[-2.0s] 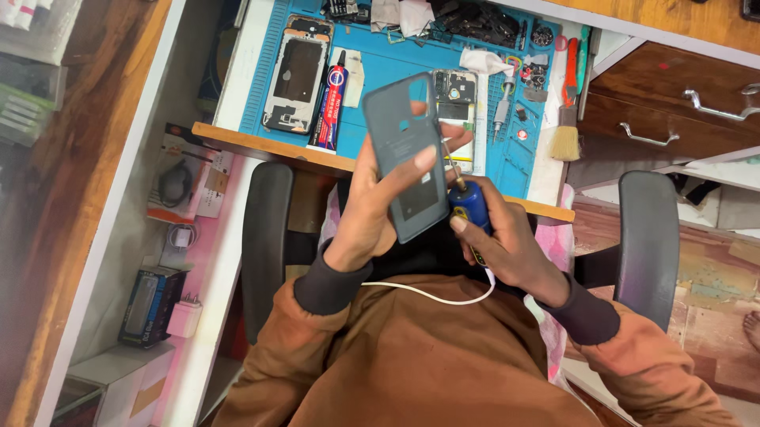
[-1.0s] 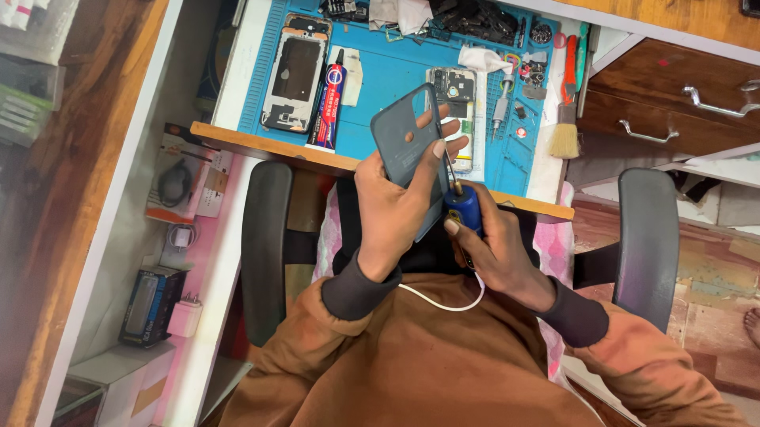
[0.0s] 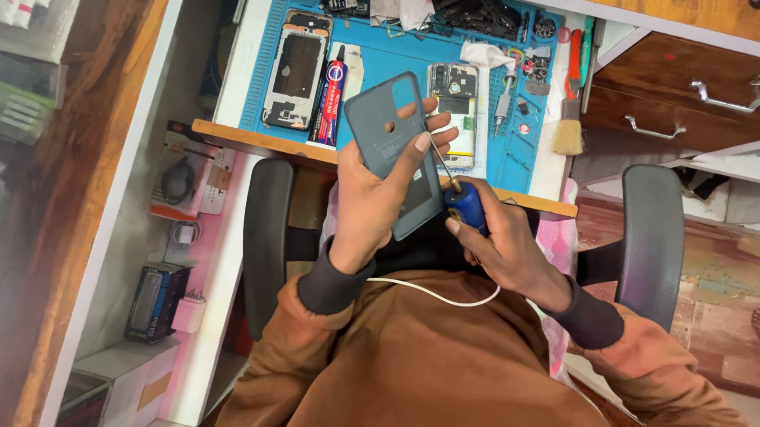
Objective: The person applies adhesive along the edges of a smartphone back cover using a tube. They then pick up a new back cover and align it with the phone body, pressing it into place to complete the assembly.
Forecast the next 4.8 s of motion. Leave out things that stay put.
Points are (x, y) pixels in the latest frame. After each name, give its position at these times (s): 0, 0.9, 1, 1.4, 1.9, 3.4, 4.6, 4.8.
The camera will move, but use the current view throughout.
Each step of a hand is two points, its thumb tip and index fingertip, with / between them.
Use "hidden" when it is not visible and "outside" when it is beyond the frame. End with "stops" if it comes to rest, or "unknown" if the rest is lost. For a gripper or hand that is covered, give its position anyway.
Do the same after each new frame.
dark grey phone back cover: (394, 154) (400, 159) (401, 159) (405, 161) (406, 163) (372, 152) (371, 145) (371, 145)
blue corded rotary tool: (467, 212) (468, 209) (468, 209) (470, 207) (472, 209) (507, 212) hidden hidden
left hand: (425, 138)/(426, 102) (428, 142)/(432, 112) (429, 141)/(433, 113) (437, 141)/(438, 118) (438, 148)/(438, 121) (396, 137)/(349, 68) (463, 178)/(476, 180) (464, 181)/(479, 181)
right hand: (451, 223)/(452, 186) (451, 218)/(453, 182) (451, 218)/(454, 182) (452, 212)/(459, 178) (455, 217)/(458, 184) (520, 180)/(485, 159) (475, 220)/(459, 228) (474, 224)/(459, 232)

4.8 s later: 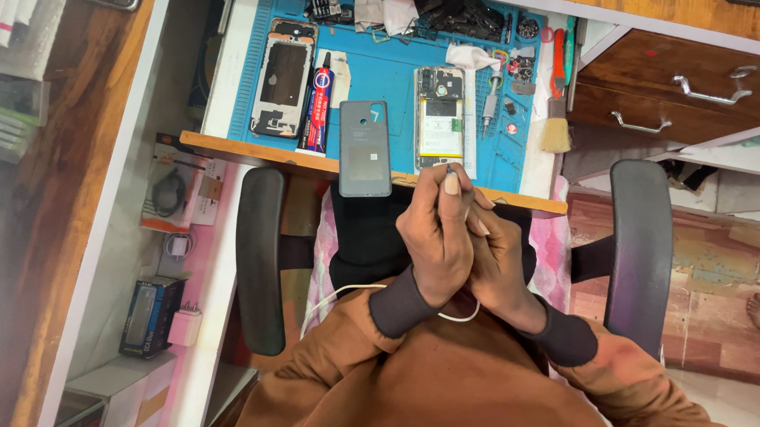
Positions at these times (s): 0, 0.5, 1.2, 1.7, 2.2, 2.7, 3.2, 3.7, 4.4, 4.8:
blue corded rotary tool: hidden (472, 251) hidden hidden hidden (475, 253) (537, 246) (564, 238) (193, 193) outside
left hand: (452, 182)/(467, 181) (454, 162)/(478, 169) (442, 168)/(457, 166) (433, 166)/(450, 163) (421, 154)/(438, 160) (421, 73)/(445, 72) (709, 111)/(709, 100) (652, 113)/(651, 108) (245, 225)/(167, 148) outside
right hand: (464, 224)/(451, 232) (465, 197)/(450, 193) (450, 212)/(443, 202) (448, 208)/(440, 176) (439, 214)/(423, 184) (488, 183)/(473, 214) (586, 167)/(554, 198) (638, 155)/(601, 179) (287, 179)/(271, 42) outside

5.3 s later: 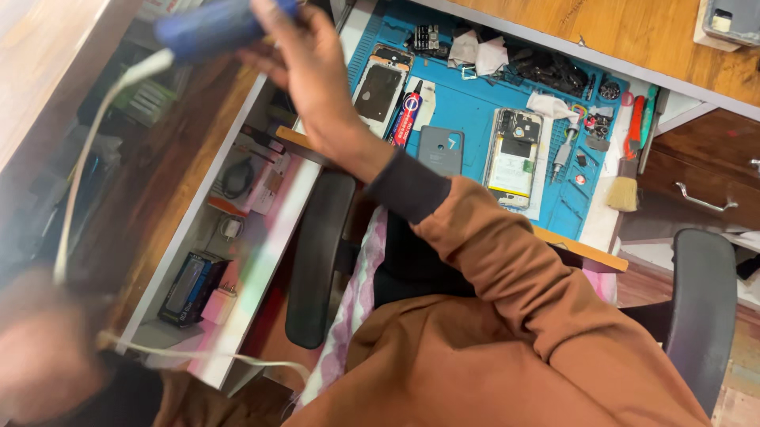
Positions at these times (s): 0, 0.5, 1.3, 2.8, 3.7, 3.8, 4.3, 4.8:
dark grey phone back cover: (441, 157) (441, 157) (441, 157) (462, 173) (398, 173) (383, 170) (409, 127) (451, 119)
blue corded rotary tool: (223, 26) (185, 118) (179, 123) (250, 128) stops
red and blue glue tube: (406, 120) (406, 120) (406, 120) (406, 120) (406, 120) (422, 120) (509, 115) (538, 118)
small black glue cap: (419, 85) (419, 85) (419, 85) (419, 85) (419, 85) (422, 99) (441, 132) (471, 131)
left hand: (172, 258)/(113, 204) (192, 181)/(113, 143) (213, 138)/(167, 120) (474, 160)/(474, 121) (404, 165)/(416, 144) (395, 161)/(406, 145) (449, 149)/(436, 116) (474, 138)/(470, 130)
right hand: outside (172, 81)/(197, 53) (322, 118)/(319, 94) (682, 137)/(702, 128) (414, 174)/(402, 158) (408, 179)/(394, 162) (542, 106)/(558, 85) (599, 103)/(595, 79)

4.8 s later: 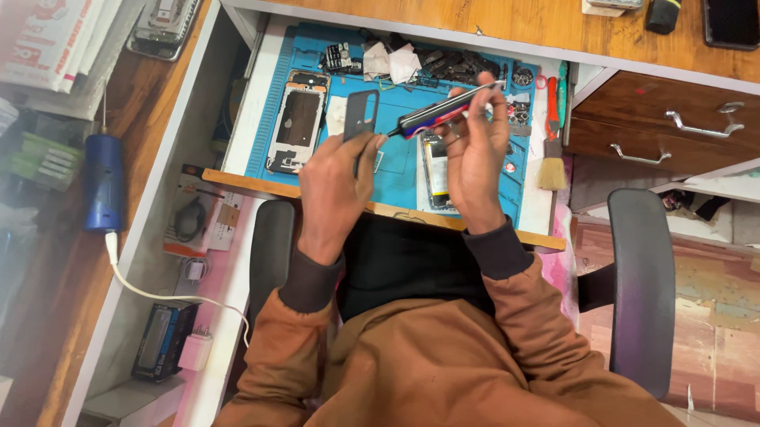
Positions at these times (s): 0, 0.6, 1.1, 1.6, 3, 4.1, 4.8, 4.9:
dark grey phone back cover: (359, 128) (340, 121) (413, 193) (442, 214) stops
red and blue glue tube: (445, 111) (478, 110) (510, 154) (564, 235) (536, 244) (548, 235) (551, 238) (564, 224)
small black glue cap: (387, 135) hidden hidden (346, 175) stops
left hand: (379, 143)/(375, 136) (360, 140)/(356, 125) (417, 181)/(406, 123) (379, 189)/(460, 139) (386, 195)/(457, 134) (388, 200)/(460, 122) (394, 200)/(468, 125) (392, 203)/(468, 125)
right hand: (485, 90)/(483, 67) (521, 93)/(496, 86) (577, 137)/(506, 127) (651, 259)/(577, 197) (610, 279)/(562, 208) (625, 266)/(569, 201) (630, 267)/(585, 199) (642, 256)/(589, 191)

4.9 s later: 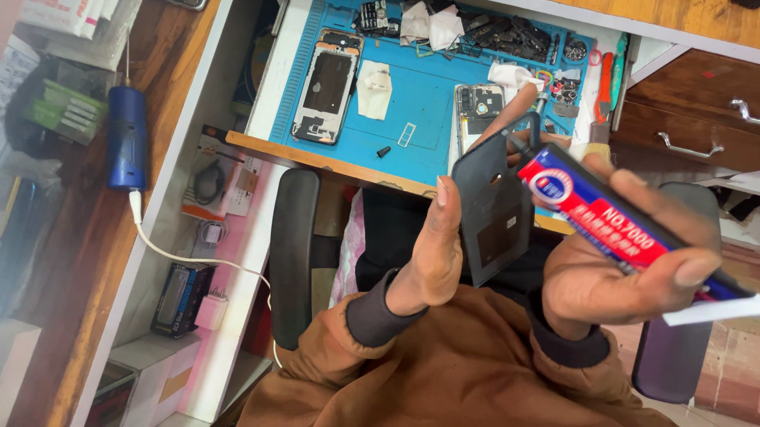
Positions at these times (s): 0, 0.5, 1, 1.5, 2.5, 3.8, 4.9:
dark grey phone back cover: (494, 204) (500, 204) (503, 205) (514, 204) (533, 217) (485, 218) (490, 214)
red and blue glue tube: (614, 223) (621, 218) (629, 215) (642, 210) (734, 201) (632, 184) (606, 185)
left hand: (435, 186)/(522, 105) (436, 186)/(519, 108) (443, 196)/(518, 105) (456, 204)/(525, 99) (490, 294)/(461, 165) (440, 137)/(543, 154) (471, 146)/(547, 135)
right hand: (713, 268)/(651, 189) (713, 258)/(663, 182) (736, 254)/(691, 180) (740, 258)/(706, 176) outside/(755, 173) (532, 194)/(669, 148) (544, 175)/(638, 158)

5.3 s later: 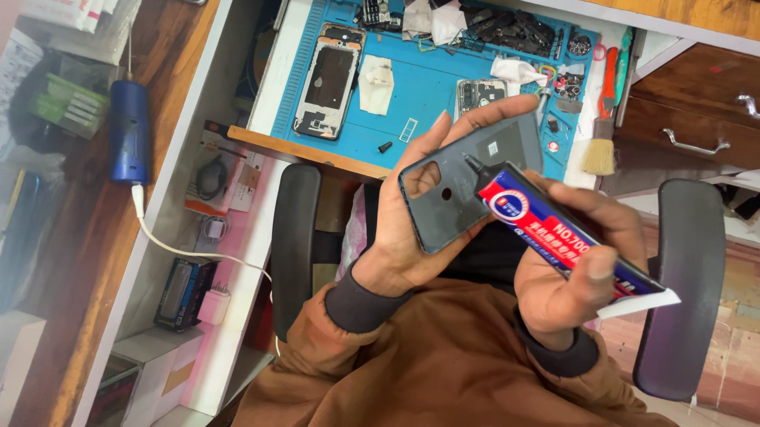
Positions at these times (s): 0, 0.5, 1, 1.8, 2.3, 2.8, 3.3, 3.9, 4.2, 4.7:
red and blue glue tube: (560, 237) (532, 255) (531, 249) (531, 249) (538, 240) (537, 243) (538, 238) (541, 233) stops
left hand: (436, 116)/(513, 122) (449, 120)/(521, 119) (452, 123)/(518, 121) (446, 127)/(512, 111) (444, 127)/(510, 111) (443, 127)/(510, 110) (440, 131)/(507, 104) (440, 126)/(508, 103) (438, 128)/(508, 103) (425, 116)/(507, 104)
right hand: (613, 256)/(568, 194) (556, 262)/(525, 223) (564, 259)/(528, 217) (565, 255)/(526, 215) (571, 245)/(529, 208) (569, 251)/(527, 213) (571, 246)/(524, 211) (575, 237)/(532, 206) (578, 237)/(533, 204) (581, 235)/(538, 201)

